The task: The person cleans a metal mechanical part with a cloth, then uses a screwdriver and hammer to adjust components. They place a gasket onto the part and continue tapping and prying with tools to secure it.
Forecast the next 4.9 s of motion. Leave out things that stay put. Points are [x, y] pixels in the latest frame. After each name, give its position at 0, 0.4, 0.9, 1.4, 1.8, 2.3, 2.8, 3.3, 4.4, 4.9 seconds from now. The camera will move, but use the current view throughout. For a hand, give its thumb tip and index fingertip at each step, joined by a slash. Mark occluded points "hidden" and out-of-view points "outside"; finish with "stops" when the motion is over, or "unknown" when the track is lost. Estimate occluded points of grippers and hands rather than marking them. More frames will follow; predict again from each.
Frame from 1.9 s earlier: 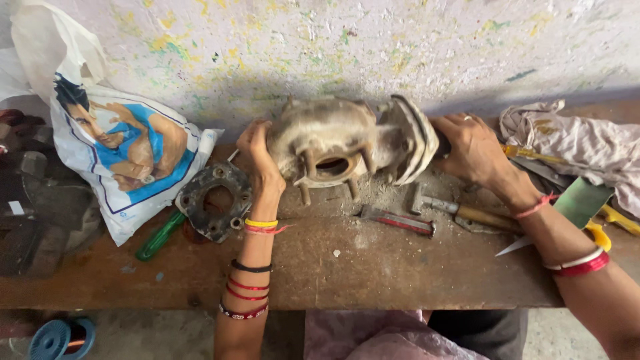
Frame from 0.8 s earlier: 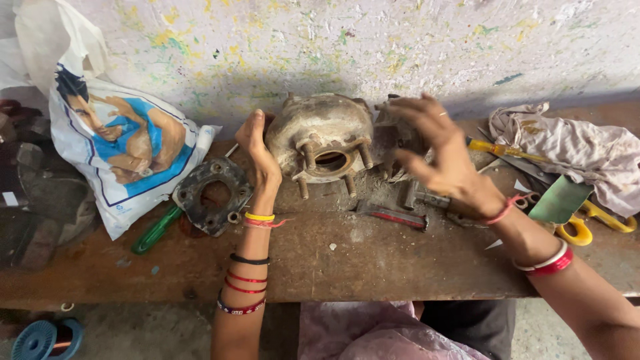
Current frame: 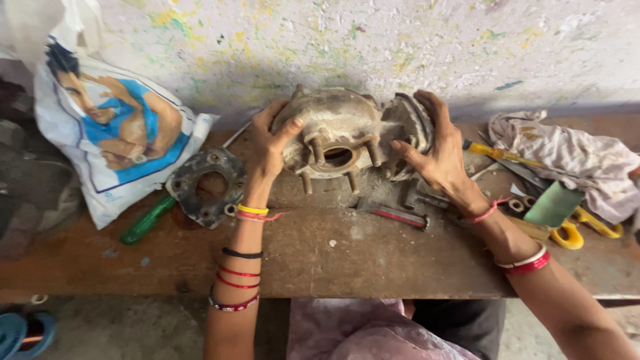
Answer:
metal pump housing with studs: [348, 133] [316, 146] [319, 147] [328, 143] [341, 126] [366, 134] [348, 131] [353, 113] [356, 126] [375, 133]
left hand: [299, 123]/[299, 107] [307, 132]/[293, 97] [299, 123]/[295, 113] [300, 137]/[293, 108] [287, 126]/[294, 124] [294, 110]/[304, 113] [275, 106]/[270, 96] [280, 103]/[279, 95] [285, 114]/[286, 108] [298, 128]/[301, 122]
right hand: [395, 144]/[423, 91] [386, 162]/[412, 99] [397, 183]/[417, 94] [395, 171]/[418, 94] [397, 167]/[418, 93] [419, 147]/[421, 103] [402, 121]/[417, 84] [447, 89]/[439, 91] [457, 100]/[456, 105] [471, 103]/[470, 110]

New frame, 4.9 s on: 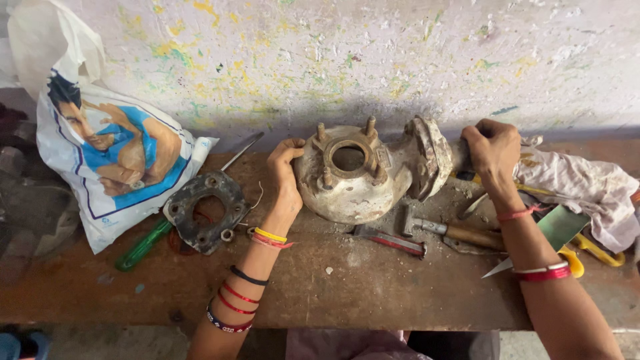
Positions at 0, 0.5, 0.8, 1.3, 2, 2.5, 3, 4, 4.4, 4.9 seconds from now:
dark square gasket with holes: [207, 211] [207, 211] [215, 209] [188, 139] [360, 137] [435, 136] [425, 139] [426, 137] [420, 135] [430, 127]
pale pink cloth rag: [580, 184] [580, 184] [580, 184] [593, 193] [572, 129] [480, 93] [493, 139] [499, 163] [480, 171] [501, 180]
left hand: [298, 153]/[302, 146] [248, 163]/[241, 153] [215, 174]/[220, 164] [176, 126]/[165, 119] [327, 92]/[337, 96] [393, 95]/[408, 92] [388, 97]/[403, 96] [384, 93]/[399, 95] [378, 94]/[393, 94] [376, 86]/[398, 83]
right hand: [470, 130]/[469, 136] [457, 133]/[467, 117] [459, 131]/[465, 116] [502, 155]/[520, 150] [609, 67]/[581, 73] [498, 48]/[500, 40] [417, 91]/[432, 92] [471, 149]/[482, 159] [442, 115]/[443, 127] [466, 127]/[470, 114]

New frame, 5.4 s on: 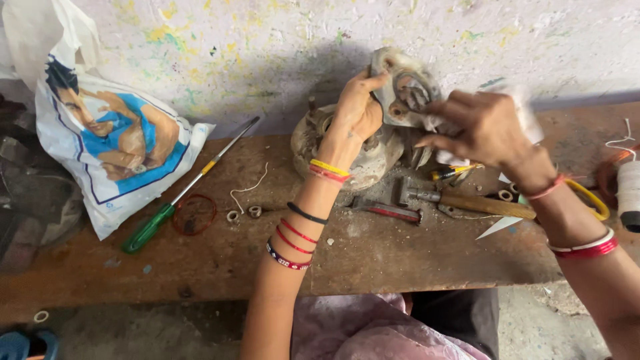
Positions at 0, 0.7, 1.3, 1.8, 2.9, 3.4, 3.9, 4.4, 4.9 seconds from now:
dark square gasket with holes: [407, 90] [387, 95] [369, 96] [337, 96] [349, 98] [337, 111] [337, 112] [336, 111] [339, 116]
pale pink cloth rag: [490, 125] [434, 150] [454, 131] [531, 145] stops
left hand: [383, 71]/[391, 62] [348, 79]/[357, 71] [325, 85]/[334, 74] [289, 87]/[299, 76] [309, 103]/[298, 84] [301, 116]/[298, 108] [301, 123]/[304, 120] [306, 122]/[300, 100] [308, 125]/[303, 100]
right hand: [422, 133]/[429, 116] [384, 119]/[388, 120] [419, 76]/[440, 85] [489, 78]/[503, 58] [378, 77]/[375, 65] [367, 94]/[360, 85] [371, 97]/[361, 88] [367, 97]/[357, 78] [364, 100]/[352, 84]

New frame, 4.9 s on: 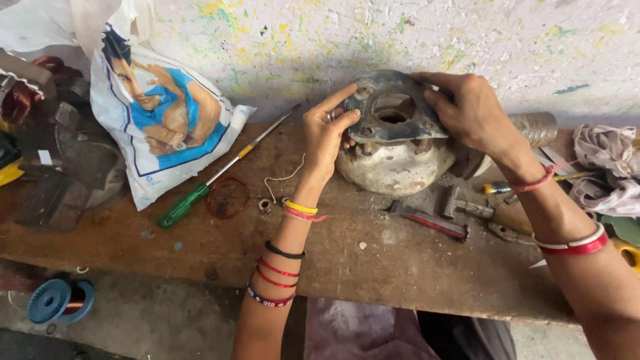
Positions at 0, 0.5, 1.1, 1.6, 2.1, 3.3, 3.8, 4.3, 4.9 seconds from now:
left hand: [357, 114]/[355, 86] [354, 117]/[351, 88] [359, 98]/[362, 83] [359, 98]/[364, 84] [360, 103]/[365, 89] [399, 109]/[408, 81] [398, 111]/[407, 91] [407, 150]/[418, 112] [421, 120]/[418, 131]
right hand: [426, 93]/[414, 74] [424, 97]/[413, 79] [419, 90]/[411, 74] [421, 92]/[414, 77] [421, 93]/[414, 79] [428, 90]/[426, 76] [432, 84]/[430, 68] [445, 142]/[444, 123] [449, 136]/[447, 126]

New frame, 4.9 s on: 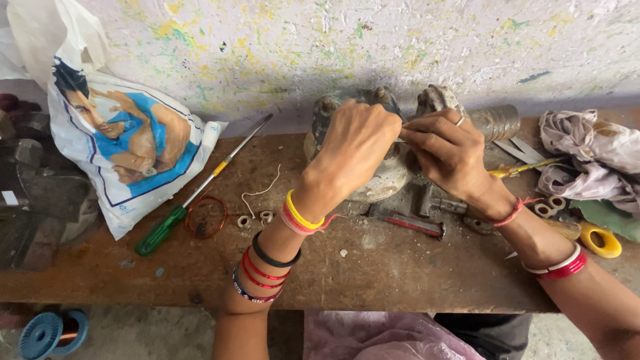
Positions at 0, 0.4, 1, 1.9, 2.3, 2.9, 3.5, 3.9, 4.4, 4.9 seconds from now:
left hand: [383, 127]/[380, 138] [378, 133]/[377, 142] [368, 156]/[373, 139] [317, 150]/[321, 142] [312, 169]/[317, 149] [291, 128]/[292, 115] [291, 147]/[311, 119] [308, 97]/[312, 101] [315, 102]/[319, 105] [319, 106]/[317, 107]
right hand: [410, 140]/[405, 132] [411, 146]/[402, 137] [410, 161]/[396, 146] [353, 167]/[339, 142] [356, 177]/[338, 155] [396, 110]/[401, 106] [470, 162]/[465, 155] [387, 106]/[383, 97] [342, 109]/[338, 96] [344, 114]/[342, 103]

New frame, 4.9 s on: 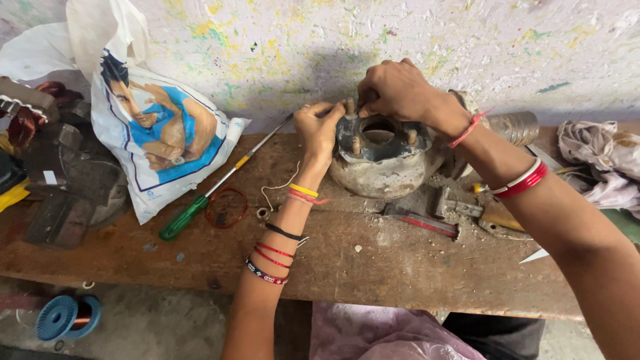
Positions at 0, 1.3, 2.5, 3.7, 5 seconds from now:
left hand: [342, 105]/[339, 106] [380, 92]/[379, 82] [385, 105]/[374, 80] [392, 151]/[399, 144] [392, 154]/[394, 153]
right hand: [365, 114]/[364, 103] [412, 83]/[403, 78] [399, 120]/[399, 85] [432, 150]/[418, 137] [430, 150]/[418, 139]

